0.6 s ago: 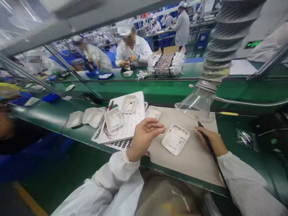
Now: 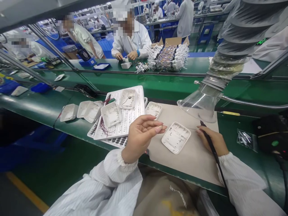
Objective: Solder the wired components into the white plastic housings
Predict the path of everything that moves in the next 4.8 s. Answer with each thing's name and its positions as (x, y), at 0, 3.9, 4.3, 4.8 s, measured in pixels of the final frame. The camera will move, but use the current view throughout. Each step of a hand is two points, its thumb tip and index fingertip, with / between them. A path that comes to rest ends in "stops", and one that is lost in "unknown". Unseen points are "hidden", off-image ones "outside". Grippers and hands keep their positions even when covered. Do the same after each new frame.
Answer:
small component with wires: hidden hidden (137, 111) (174, 134)
left hand: (162, 128)/(155, 119) (114, 92)/(112, 92) (136, 109)/(135, 104) (173, 134)/(174, 134)

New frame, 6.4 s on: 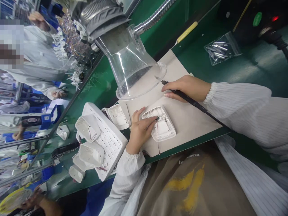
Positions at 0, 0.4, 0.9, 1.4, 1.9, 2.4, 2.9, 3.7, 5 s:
black soldering iron: (184, 97) (187, 97) (182, 112) (182, 125) (186, 131) (186, 132) (186, 133) (187, 134) (190, 128)
white plastic housing: (160, 124) (162, 125) (158, 121) (156, 121) stops
small component with wires: (158, 119) (159, 120) (154, 119) (153, 118) stops
left hand: (154, 121)/(157, 117) (163, 136)/(161, 120) (165, 130)/(156, 120) (162, 128)/(154, 119) (162, 127)/(155, 119) stops
right hand: (166, 95)/(162, 91) (165, 95)/(161, 90) (170, 119)/(160, 116) (167, 125)/(169, 129) (168, 126)/(174, 130) (169, 126)/(172, 130) (170, 125)/(173, 130) (169, 127)/(171, 130) (170, 125)/(179, 130)

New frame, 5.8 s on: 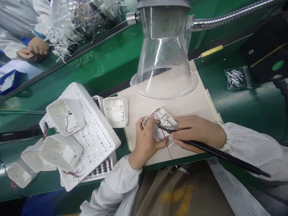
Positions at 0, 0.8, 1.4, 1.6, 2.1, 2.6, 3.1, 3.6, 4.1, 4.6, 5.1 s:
black soldering iron: (203, 146) (199, 146) (199, 146) (198, 146) (201, 144) (230, 131) (215, 112) (210, 108) (205, 107) (208, 106) (199, 108)
white plastic housing: (161, 127) (160, 126) (160, 125) (159, 125) (161, 126) (164, 125) (163, 123) (146, 114) (77, 62) (80, 66) (80, 66)
small component with wires: (158, 122) (158, 122) (158, 122) (158, 122) (159, 122) (158, 122) (157, 123) (135, 122) hidden hidden hidden
left hand: (164, 135)/(155, 115) (165, 135)/(155, 115) (165, 135)/(154, 115) (165, 135)/(154, 115) (165, 136)/(154, 115) (165, 135)/(152, 115) (161, 143)/(155, 121) (136, 132)/(136, 124) (75, 62)/(66, 55) unknown
right hand: (175, 137)/(178, 142) (174, 136)/(179, 141) (175, 136)/(179, 140) (175, 136)/(180, 141) (176, 136)/(180, 140) (202, 129)/(203, 133) (196, 112)/(195, 107) (195, 111)/(193, 100) (191, 105)/(187, 99) (193, 102)/(187, 97) (186, 110)/(180, 100)

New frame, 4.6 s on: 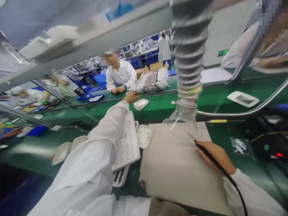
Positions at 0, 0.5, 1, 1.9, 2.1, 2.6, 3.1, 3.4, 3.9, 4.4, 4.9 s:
black soldering iron: (211, 157) (204, 157) (207, 158) (199, 178) (200, 181) (196, 179) (196, 180) (197, 181) (196, 182) (196, 184) (200, 181)
white plastic housing: (120, 126) (120, 125) (112, 123) (172, 159) stops
right hand: (199, 150)/(196, 145) (194, 155)/(190, 145) (194, 154)/(193, 145) (185, 170)/(183, 173) (185, 170)/(183, 172) (182, 168)/(181, 172) (182, 169)/(181, 172) (183, 170)/(182, 173) (182, 170)/(182, 174) (181, 171)/(183, 176) (184, 170)/(186, 175)

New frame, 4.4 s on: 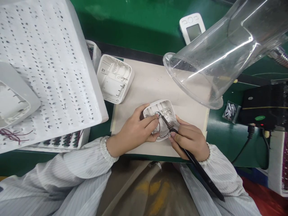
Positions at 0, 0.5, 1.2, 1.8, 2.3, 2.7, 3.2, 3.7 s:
black soldering iron: (190, 156) (198, 156) (194, 154) (192, 153) (191, 153) (192, 153) (193, 153) (207, 148)
white plastic housing: (160, 120) (160, 121) (163, 122) (163, 122) (164, 123) (165, 123) stops
left hand: (160, 131)/(160, 126) (160, 130)/(161, 123) (160, 139)/(167, 105) (160, 138)/(166, 104) (162, 141)/(168, 108) (162, 140)/(166, 106) stops
right hand: (171, 137)/(174, 145) (177, 138)/(180, 147) (172, 140)/(171, 143) (171, 139)/(171, 142) (172, 138)/(170, 141) (173, 138)/(171, 143) (173, 137)/(173, 143) (187, 139)/(188, 141)

